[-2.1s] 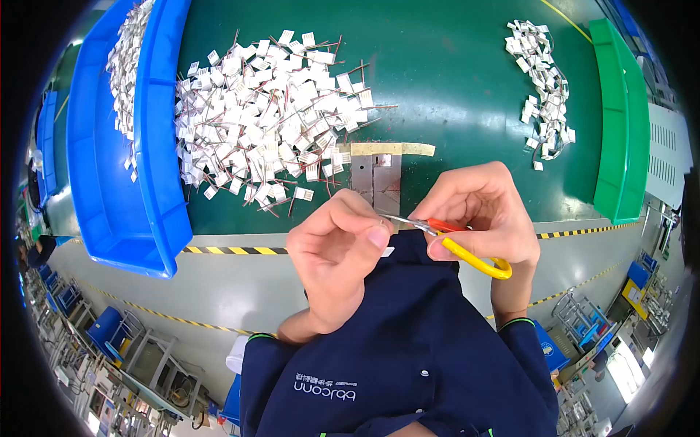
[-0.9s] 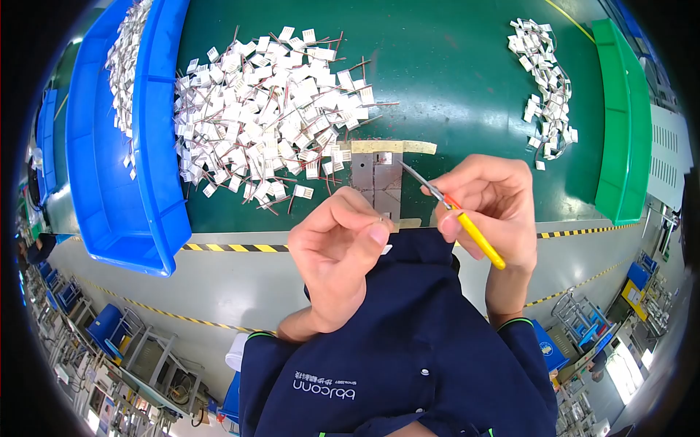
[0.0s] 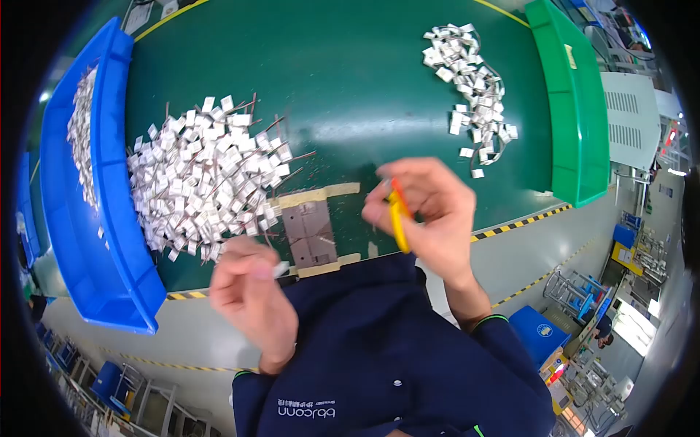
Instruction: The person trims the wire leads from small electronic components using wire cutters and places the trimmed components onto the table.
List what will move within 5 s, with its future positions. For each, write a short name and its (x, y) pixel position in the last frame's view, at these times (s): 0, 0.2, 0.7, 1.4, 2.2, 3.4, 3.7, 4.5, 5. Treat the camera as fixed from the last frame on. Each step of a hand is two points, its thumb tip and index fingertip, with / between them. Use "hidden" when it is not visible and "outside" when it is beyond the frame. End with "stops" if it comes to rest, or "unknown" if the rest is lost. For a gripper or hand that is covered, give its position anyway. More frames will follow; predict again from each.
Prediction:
scissors with yellow and orange handles: (397, 213) (488, 141) (482, 131) (455, 211) (326, 204) (326, 205) (371, 241) (360, 242) (365, 245)
small white connector with wire leads: hidden hidden hidden (353, 220) hidden (305, 280) hidden hidden (315, 261)
small white connector with wire leads: hidden hidden hidden (413, 197) (304, 212) stops
left hand: (262, 263)/(265, 271) (189, 248)/(192, 245) (190, 244)/(182, 236) (291, 258)/(271, 240) (294, 239)/(290, 234) (313, 261)/(304, 272) (313, 261)/(304, 274) (310, 260)/(299, 276) (315, 265)/(306, 270)
right hand: (378, 209)/(389, 172) (470, 136)/(490, 115) (480, 124)/(496, 103) (419, 199)/(449, 134) (316, 206)/(311, 159) (324, 216)/(314, 177) (357, 242)/(355, 233) (348, 243)/(343, 236) (350, 245)/(352, 239)

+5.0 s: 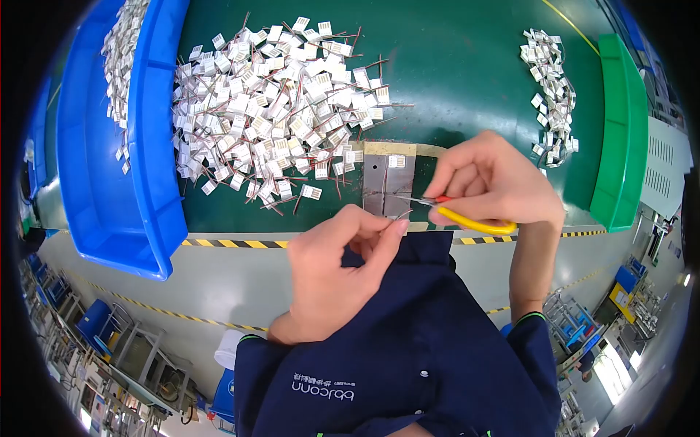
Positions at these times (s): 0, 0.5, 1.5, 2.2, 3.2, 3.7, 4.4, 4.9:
scissors with yellow and orange handles: (455, 212) (450, 209) (442, 233) (461, 243) (456, 247) (452, 249) (454, 216) (453, 214)
small white connector with wire leads: (398, 219) (416, 210) (412, 226) (397, 252) (397, 258) (395, 256) (378, 244) hidden
left hand: (397, 223)/(386, 227) (401, 218)/(401, 211) (398, 219)/(397, 211) (390, 229)/(382, 238) (397, 231)/(390, 238) (395, 229)/(388, 236) (376, 225)/(368, 226) (373, 199)/(377, 182)
right hand: (441, 208)/(440, 203) (420, 221)/(430, 173) (407, 235)/(429, 198) (434, 262)/(433, 220) (442, 248)/(437, 235) (439, 247)/(433, 235) (437, 212)/(439, 192) (439, 209)/(437, 192)

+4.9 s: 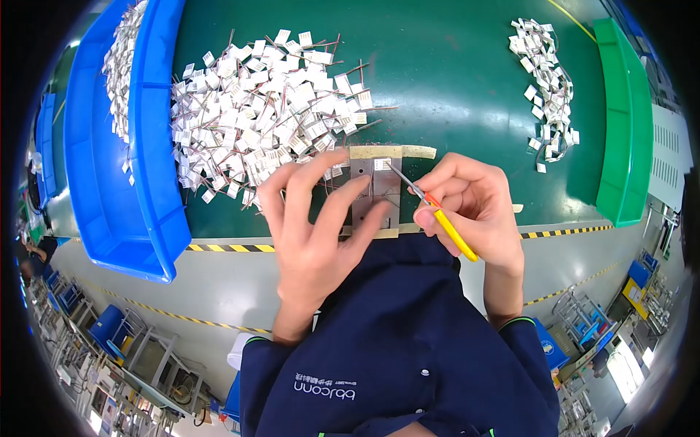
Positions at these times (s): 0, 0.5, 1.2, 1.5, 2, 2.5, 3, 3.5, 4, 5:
scissors with yellow and orange handles: (440, 215) (440, 185) (432, 216) (431, 214) (433, 214) (432, 223) (451, 218) (437, 229) (429, 245) (455, 255)
small white connector with wire leads: (382, 165) (389, 181) (403, 243) (390, 218) (393, 222) (390, 243) (406, 213) (403, 222) (395, 237) (396, 265)
left hand: (361, 203)/(361, 186) (354, 199)/(354, 194) (393, 237)/(393, 227) (380, 229)/(368, 224) (381, 230)/(374, 220) (375, 220)/(373, 211) (390, 223)/(389, 208) (387, 218)/(383, 212) (381, 225)/(378, 226) (393, 245)/(385, 248)
right hand: (425, 210)/(422, 193) (422, 186)/(432, 159) (406, 231)/(404, 199) (398, 227)/(410, 184) (400, 226)/(408, 186) (403, 244)/(405, 200) (413, 224)/(432, 181) (403, 233)/(423, 193) (395, 249)/(419, 211) (439, 254)/(428, 241)

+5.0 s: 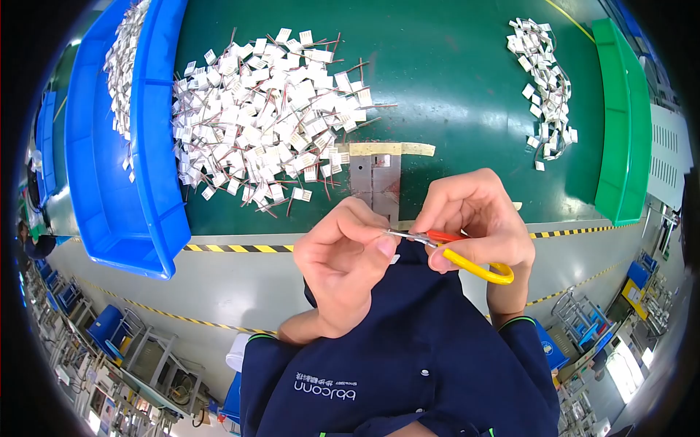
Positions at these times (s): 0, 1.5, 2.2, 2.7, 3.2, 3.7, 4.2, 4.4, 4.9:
scissors with yellow and orange handles: (453, 250) (453, 228) (455, 236) (448, 238) (445, 234) (443, 221) (436, 229) (433, 231) (555, 81)
small white connector with wire leads: (394, 259) (392, 257) (392, 258) (394, 259) (392, 258) (391, 254) (391, 253) (382, 247) hidden
left hand: (391, 240)/(383, 242) (392, 238)/(377, 244) (387, 233)/(382, 239) (390, 237)/(386, 242) (388, 236)/(384, 239) (385, 231)/(378, 240) (388, 230)/(381, 235) (370, 230)/(365, 234) (218, 187)/(224, 184)
right hand: (437, 249)/(426, 236) (446, 230)/(434, 215) (441, 239)/(442, 227) (435, 241)/(435, 228) (433, 237)/(428, 223) (431, 220)/(423, 206) (423, 233)/(416, 208) (426, 238)/(421, 203) (544, 86)/(559, 65)

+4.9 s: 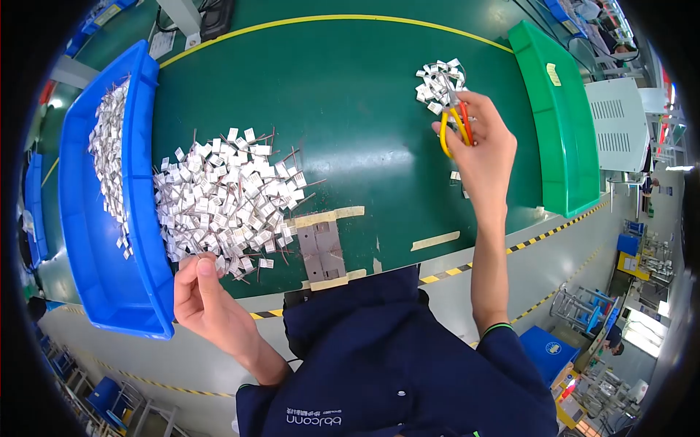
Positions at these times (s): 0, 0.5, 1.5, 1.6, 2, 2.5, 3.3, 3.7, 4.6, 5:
scissors with yellow and orange handles: (456, 118) (500, 110) (412, 197) (401, 205) (381, 234) (363, 259) (336, 227) (333, 220) (329, 218) (327, 219)
small white connector with wire leads: hidden (486, 90) (388, 201) (379, 213) (365, 255) (348, 274) (317, 235) (316, 230) stops
small white connector with wire leads: hidden hidden (348, 229) (338, 218) (333, 250) hidden hidden hidden hidden hidden
left hand: (202, 263)/(207, 260) (199, 253)/(195, 249) (236, 251)/(228, 244) (239, 250)/(229, 244) (261, 250)/(242, 241) (338, 283)/(332, 276) (310, 253)/(306, 249) (306, 247)/(303, 241) (305, 254)/(299, 254) (303, 260)/(298, 260)
right hand: (447, 126)/(457, 101) (492, 99)/(503, 86) (389, 199)/(390, 167) (378, 210)/(378, 176) (361, 251)/(356, 212) (351, 274)/(339, 238) (332, 233)/(326, 211) (327, 223)/(322, 199) (324, 224)/(319, 198) (325, 225)/(317, 198)

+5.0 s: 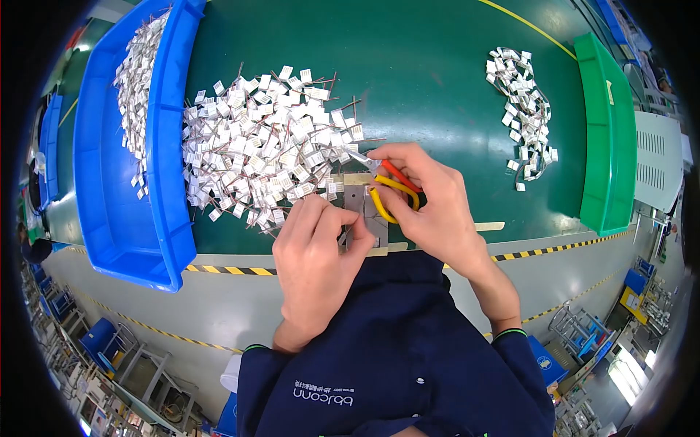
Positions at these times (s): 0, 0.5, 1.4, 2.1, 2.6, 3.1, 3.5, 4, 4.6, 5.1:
scissors with yellow and orange handles: (388, 182) (382, 188) (385, 179) (426, 229) (423, 228) (417, 229) (419, 230) (432, 223) (418, 235) (412, 239)
left hand: (350, 225)/(347, 223) (350, 232)/(346, 230) (351, 241)/(346, 240) (357, 242)/(352, 241) (356, 242)/(351, 242) (355, 243)/(350, 242) (356, 244)/(352, 247) (383, 265)/(375, 260) (384, 263)/(380, 256) (375, 254)/(374, 252)
right hand: (384, 188)/(382, 157) (381, 191)/(377, 159) (383, 187)/(378, 155) (413, 231)/(414, 223) (409, 225)/(410, 222) (404, 227)/(404, 222) (406, 229)/(407, 224) (416, 241)/(412, 206) (396, 258)/(392, 220) (388, 262)/(387, 225)

